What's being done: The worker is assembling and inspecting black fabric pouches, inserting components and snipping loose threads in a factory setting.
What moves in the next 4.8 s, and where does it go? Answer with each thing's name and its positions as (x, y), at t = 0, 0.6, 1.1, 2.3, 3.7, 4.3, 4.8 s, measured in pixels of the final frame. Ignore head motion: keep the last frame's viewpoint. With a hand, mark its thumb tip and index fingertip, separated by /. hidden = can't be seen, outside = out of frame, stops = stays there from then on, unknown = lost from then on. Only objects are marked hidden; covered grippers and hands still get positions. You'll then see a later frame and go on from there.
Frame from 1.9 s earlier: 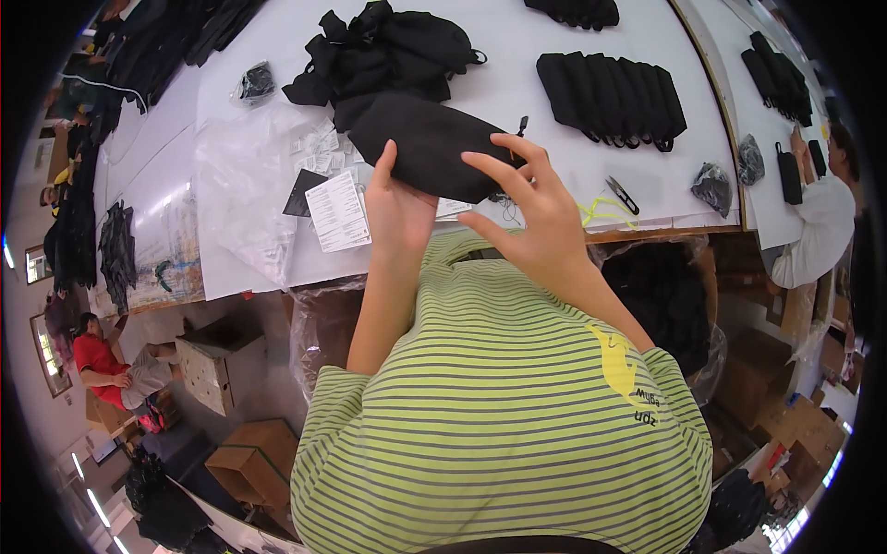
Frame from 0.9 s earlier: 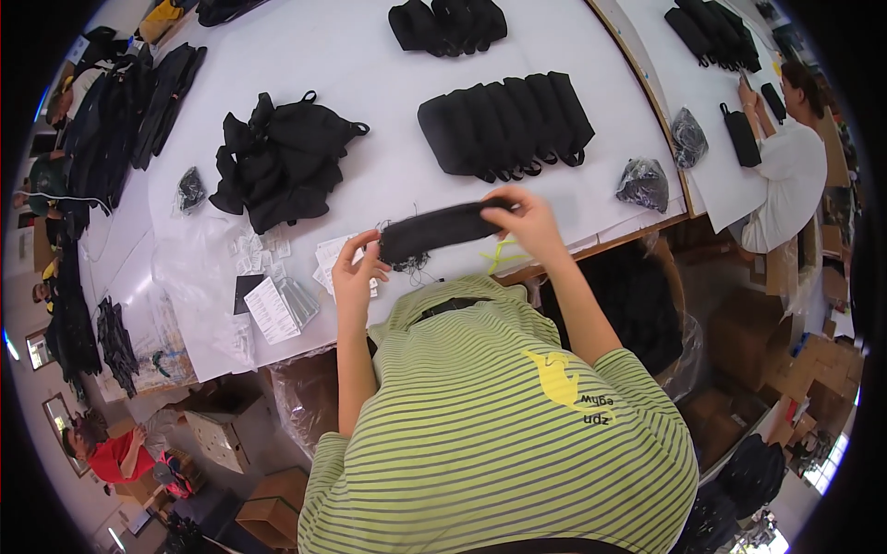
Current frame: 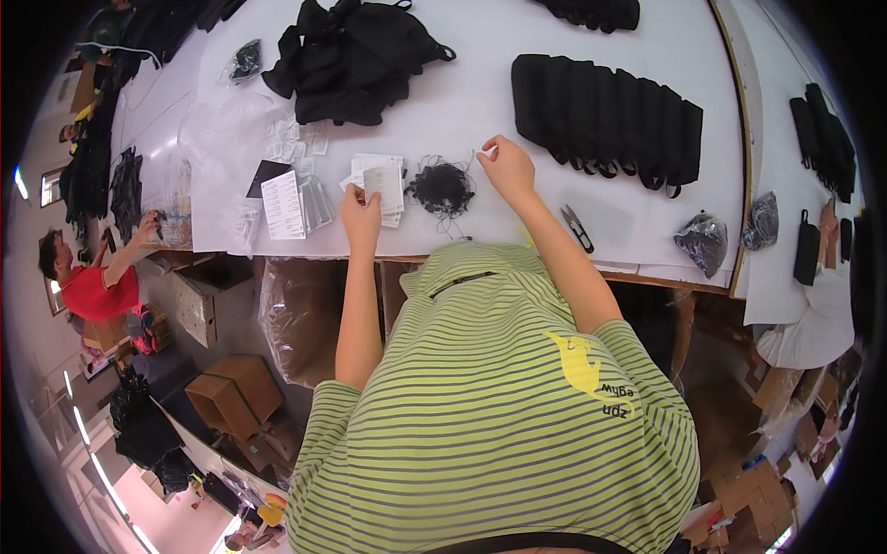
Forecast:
black fabric pouch: hidden hidden hidden hidden (355, 29) (445, 138) (476, 175)
black and white hang tag: (363, 184) (428, 199) (470, 216) (466, 207) (597, 204) (578, 214) (526, 208)
thin black tag string: (475, 157) (457, 185) (493, 192) (481, 202) hidden (571, 234) (492, 214)
left hand: (378, 199)/(360, 191) (431, 194)/(425, 186) (478, 208)/(472, 199) (458, 172)/(470, 170) (363, 16)/(342, 12) (471, 181)/(480, 161) (477, 214)/(473, 204)
right hand: (485, 156)/(493, 152) (462, 184)/(465, 185) (503, 198)/(505, 195) (490, 211)/(493, 215) (615, 209)/(610, 212) (587, 221)/(581, 224) (513, 221)/(516, 217)

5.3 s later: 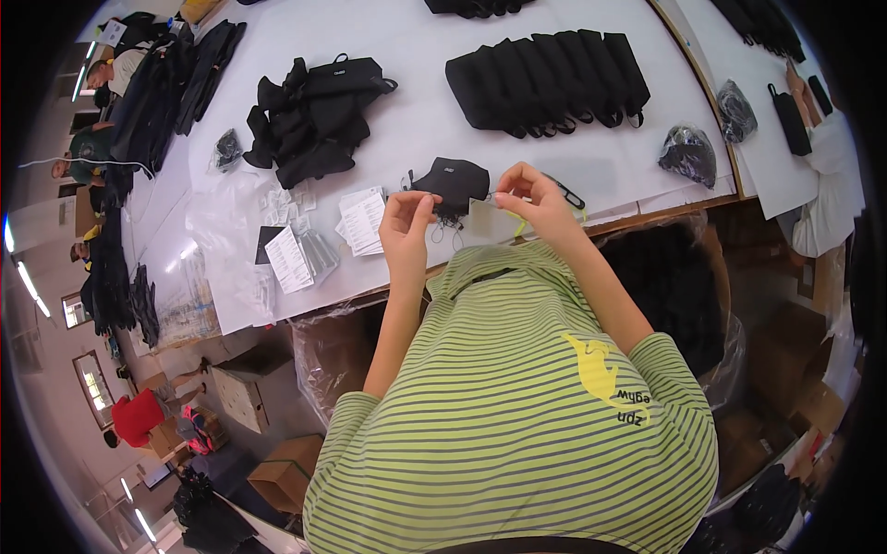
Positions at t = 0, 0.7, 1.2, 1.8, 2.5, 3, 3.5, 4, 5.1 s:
black fabric pouch: (455, 183) (471, 193) (474, 193) (483, 188) (479, 207) (508, 229) (474, 241) (484, 238) (509, 233)
black and white hang tag: (481, 219) (493, 235) (517, 234) (546, 243) hidden hidden (563, 242) (610, 135) hidden
thin black tag string: (466, 199) (488, 212) (497, 224) hidden hidden hidden hidden (578, 175) hidden
left hand: (433, 198)/(433, 196) (480, 220)/(477, 219) (490, 232)/(485, 233) (476, 225)/(474, 205) (478, 226)/(481, 206) (481, 234)/(481, 220) (452, 261)/(451, 253) (467, 266)/(462, 252) (498, 235)/(494, 220)
right hand: (496, 194)/(502, 188) (498, 206)/(500, 211) (497, 215)/(503, 217) (495, 185)/(491, 178) (499, 200)/(491, 190) (495, 203)/(485, 195) (555, 266)/(542, 240) (616, 131)/(607, 141) (528, 245)/(531, 224)

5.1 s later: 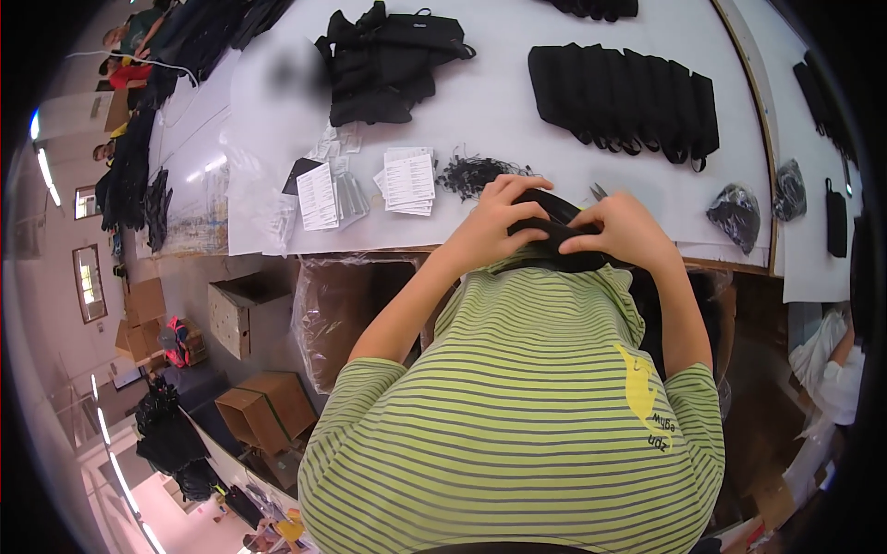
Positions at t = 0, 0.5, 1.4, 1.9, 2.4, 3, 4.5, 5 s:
black fabric pouch: (554, 233) (541, 215) (542, 161) (501, 140) (543, 184) (555, 201) (509, 183) (506, 160)
small white sachet: hidden (344, 146) (553, 160) hidden hidden hidden hidden hidden
left hand: (544, 231)/(544, 216) (358, 144)/(345, 141) (530, 162)/(531, 140) (492, 148)/(487, 129) (527, 180)/(531, 153) (554, 177)/(556, 169) (506, 173)/(502, 160) (491, 146)/(495, 140)
right hand: (570, 250)/(577, 231) (569, 234)/(599, 229) (570, 200)/(577, 186) (542, 189)/(554, 182) (606, 150)/(579, 137) (606, 146)/(614, 144) (541, 160)/(542, 114) (576, 153)/(600, 103)

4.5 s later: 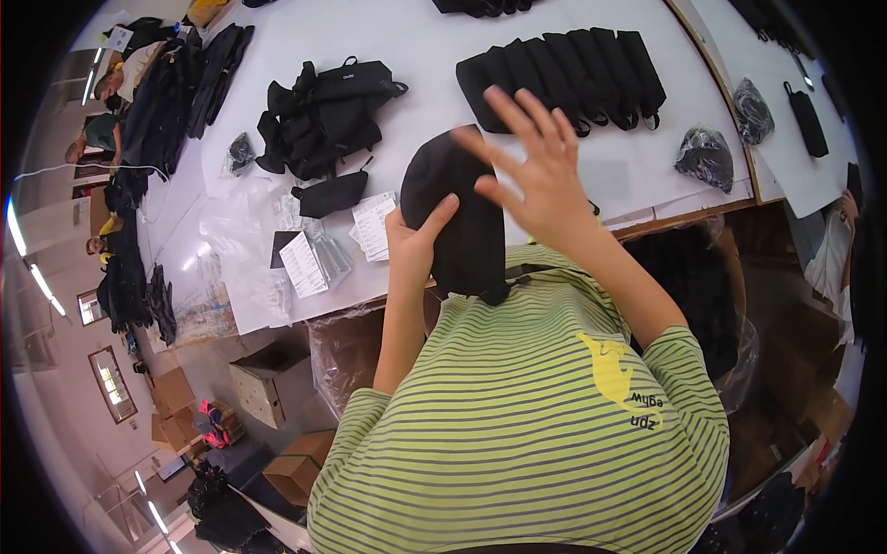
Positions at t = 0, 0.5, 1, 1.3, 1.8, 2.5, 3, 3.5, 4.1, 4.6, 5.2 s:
black fabric pouch: (460, 211) (450, 190) (471, 189) (473, 192) (492, 238) (506, 290) (495, 279) (485, 222) (664, 38) (654, 63) (655, 65)
left hand: (453, 203)/(449, 191) (432, 182)/(437, 173) (418, 194)/(382, 155) (431, 203)/(409, 169) (414, 221)/(429, 220) (485, 293)/(483, 279) (500, 284)/(494, 269) (459, 285)/(443, 218) (410, 235)/(405, 223) (434, 244)/(421, 240) (453, 243)/(446, 243)
right hand: (477, 183)/(465, 138) (504, 167)/(514, 108) (525, 193)/(513, 177) (536, 181)/(523, 153) (548, 207)/(547, 201) (548, 261)/(545, 248) (506, 265)/(513, 259) (536, 230)/(534, 216) (694, 60)/(692, 61) (672, 77)/(686, 78) (523, 185)/(515, 174)

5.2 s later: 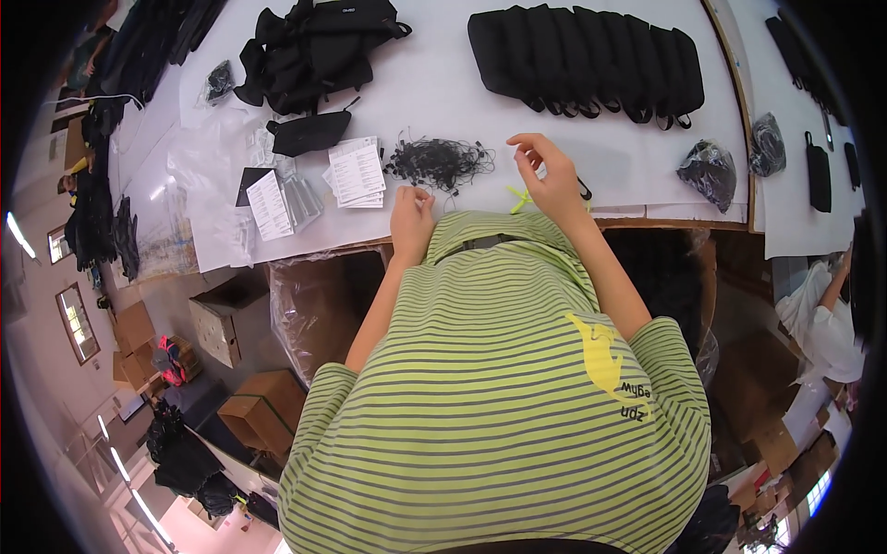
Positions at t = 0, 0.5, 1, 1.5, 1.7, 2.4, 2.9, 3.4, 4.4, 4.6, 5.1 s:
black fabric pouch: (355, 18) (355, 18) (355, 18) (355, 18) (355, 18) (355, 18) (355, 18) (355, 18) (429, 31) (472, 118) (485, 146)
black and white hang tag: hidden hidden (356, 171) (356, 171) (353, 164) (425, 179) (453, 194) (456, 216) (503, 120) (525, 149) (519, 184)
thin black tag string: (427, 202) (450, 181) (483, 161) (466, 180) (472, 187) (477, 173) (480, 171) (471, 185) (497, 148) (497, 143) (486, 169)
left hand: (431, 200)/(424, 198) (439, 173)/(433, 173) (424, 182)/(411, 180) (456, 169)/(446, 160) (367, 164)/(340, 162) (451, 184)/(428, 161) (470, 186)/(461, 182) (465, 185)/(462, 188) (439, 64)/(434, 59) (477, 142)/(487, 127) (476, 170)/(484, 157)
right hand: (521, 156)/(514, 143) (456, 179)/(448, 177) (511, 149)/(513, 146) (473, 189)/(469, 192) (481, 190)/(480, 193) (485, 178)/(489, 178) (486, 180)/(491, 176) (479, 193)/(483, 188) (506, 144)/(505, 147) (504, 146)/(506, 147) (499, 182)/(499, 173)

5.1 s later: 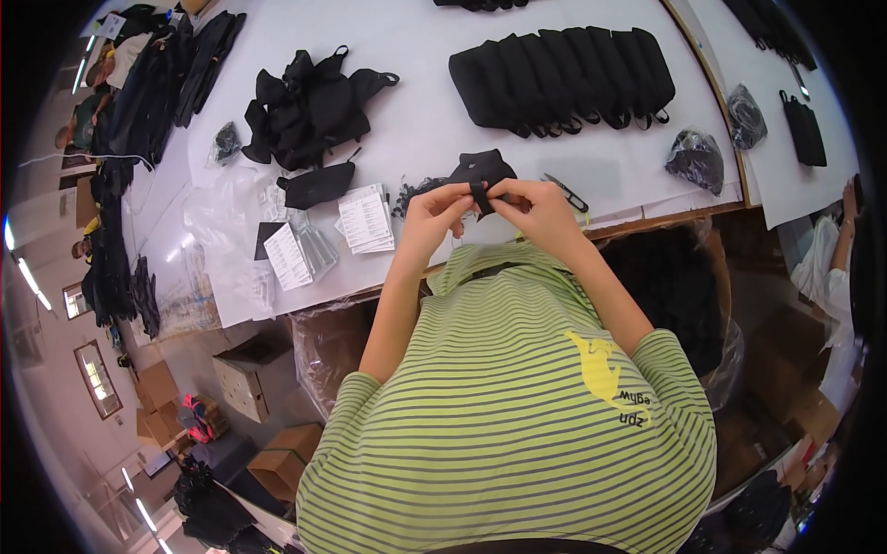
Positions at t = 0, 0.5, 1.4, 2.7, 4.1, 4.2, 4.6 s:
black fabric pouch: (478, 175) (473, 175) (496, 207) (498, 180) (530, 171) (528, 169) (511, 201)
black and white hang tag: (513, 202) (480, 194) (493, 226) (527, 192) (559, 172) (560, 169) (554, 187)
thin black tag string: (484, 197) (473, 180) (491, 191) (541, 151) hidden hidden hidden
left hand: (474, 198)/(480, 186) (445, 182)/(441, 180) (485, 205)/(481, 204) (494, 201)/(480, 172) (512, 177)/(506, 172) (509, 179)/(502, 174) (503, 186)/(506, 189)
right hand: (497, 206)/(496, 199) (503, 186)/(501, 176) (504, 182)/(503, 192) (559, 145)/(553, 155) (558, 173)/(577, 146) (536, 189)/(572, 147) (545, 180)/(547, 168)

